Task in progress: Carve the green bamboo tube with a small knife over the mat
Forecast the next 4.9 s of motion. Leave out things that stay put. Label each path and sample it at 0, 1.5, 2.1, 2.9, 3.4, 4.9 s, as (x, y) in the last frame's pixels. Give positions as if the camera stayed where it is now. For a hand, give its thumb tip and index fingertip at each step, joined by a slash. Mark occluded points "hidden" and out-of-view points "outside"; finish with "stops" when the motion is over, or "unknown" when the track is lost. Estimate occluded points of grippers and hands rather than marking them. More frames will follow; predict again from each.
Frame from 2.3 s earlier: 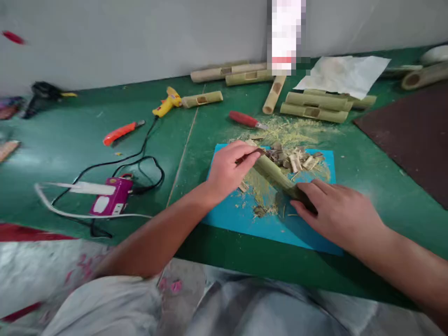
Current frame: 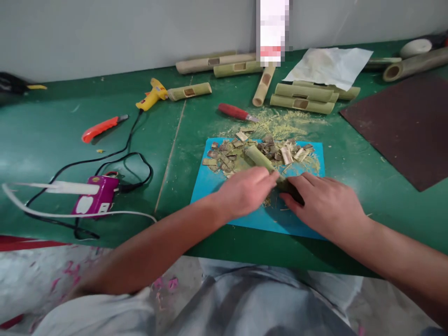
left hand: (268, 178)/(271, 169) (273, 183)/(276, 175) (270, 179)/(271, 171) (271, 177)/(272, 172) (270, 179)/(271, 172) (260, 167)/(263, 162)

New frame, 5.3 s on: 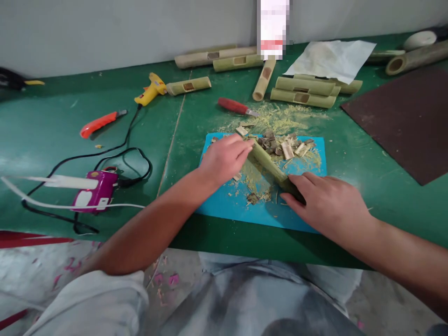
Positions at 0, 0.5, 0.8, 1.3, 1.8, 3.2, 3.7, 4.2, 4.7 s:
green bamboo tube: (274, 171) (274, 172) (273, 172) (274, 172) (276, 171) (295, 153) (303, 167) (293, 195) (270, 175)
small scraper blade: hidden hidden hidden hidden (240, 137) (202, 132) (233, 141) (242, 149) (239, 154)
left hand: (257, 159)/(260, 154) (266, 168)/(269, 168) (276, 181)/(276, 177) (270, 179)/(275, 171) (237, 133)/(241, 142) (203, 116)/(202, 145) (234, 136)/(233, 149) (240, 142)/(239, 154) (244, 155)/(252, 148)
right hand: (287, 192)/(295, 188) (287, 192)/(295, 189) (287, 193)/(293, 189) (287, 194)/(294, 191) (276, 164)/(279, 154) (316, 97)/(316, 106) (351, 149)/(349, 146) (321, 203)/(313, 193) (281, 189)/(284, 178)

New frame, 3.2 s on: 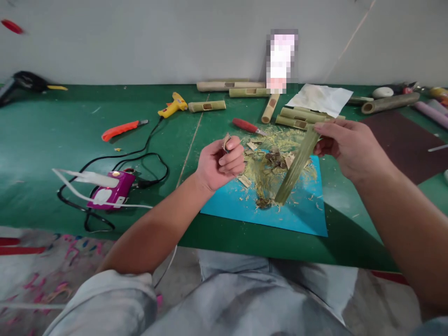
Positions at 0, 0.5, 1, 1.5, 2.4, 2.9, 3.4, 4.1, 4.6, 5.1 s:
green bamboo tube: (298, 165) (303, 177) (295, 200) (274, 183) stops
small scraper blade: (227, 143) (248, 152) (255, 159) (251, 164) hidden hidden hidden hidden hidden (254, 163)
left hand: (229, 131)/(226, 153) (249, 149)/(248, 158) (254, 153)/(253, 163) (255, 164)/(262, 159) (265, 176)/(266, 173) (267, 177)/(267, 174) (266, 175)/(266, 174) (265, 174)/(264, 174) (263, 171)/(263, 173) (256, 165)/(258, 161)
right hand: (314, 126)/(314, 132) (339, 165)/(338, 163) (318, 207)/(311, 199) (284, 195)/(286, 187) (285, 191)/(296, 198) stops

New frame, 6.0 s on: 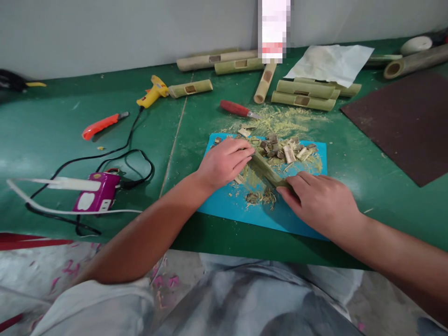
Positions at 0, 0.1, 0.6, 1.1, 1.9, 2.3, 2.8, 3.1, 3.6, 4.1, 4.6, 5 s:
left hand: (249, 157)/(255, 153) (250, 157)/(254, 153) (260, 168)/(263, 166) (260, 167)/(263, 166) (256, 166)/(261, 165) (260, 167)/(264, 165) (258, 166)/(261, 164) (257, 163)/(261, 162) (264, 173)/(268, 171) (261, 170)/(263, 167) (256, 163)/(259, 161) (259, 169)/(264, 166)

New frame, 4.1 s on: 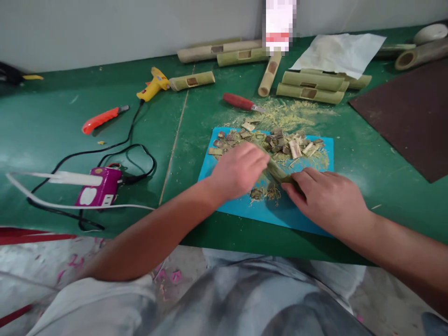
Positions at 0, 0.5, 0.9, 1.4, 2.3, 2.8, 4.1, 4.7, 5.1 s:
small scraper blade: hidden hidden hidden hidden hidden hidden (254, 145) (279, 161) (276, 172)
left hand: (266, 166)/(268, 162) (260, 158)/(264, 156) (264, 165)/(269, 161) (265, 164)/(270, 162) (267, 162)/(268, 161) (265, 163)/(269, 162) (253, 143)/(256, 142) (268, 183)/(270, 184) (268, 186)/(275, 189)
right hand: (287, 184)/(298, 186) (288, 184)/(298, 186) (288, 183)/(298, 187) (288, 183)/(298, 188) (287, 184)/(298, 189) (287, 184)/(298, 189) (287, 183)/(299, 189) (287, 185)/(285, 160) (287, 188)/(283, 165)

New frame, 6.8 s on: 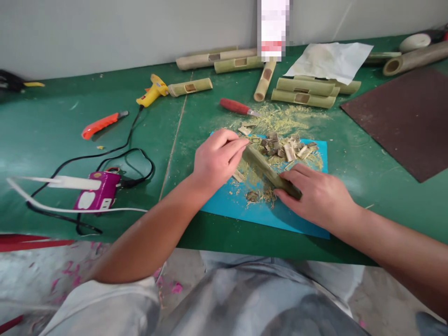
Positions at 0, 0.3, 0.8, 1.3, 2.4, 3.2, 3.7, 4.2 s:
small scraper blade: (246, 141) (249, 147) hidden hidden hidden hidden (254, 156) (256, 156)
left hand: (243, 146)/(250, 145) (249, 152)/(253, 151) (255, 156)/(256, 153) (259, 160)/(259, 158) (257, 156)/(256, 160) (255, 155)/(254, 155) (250, 156)/(256, 155) (253, 153)/(257, 152)

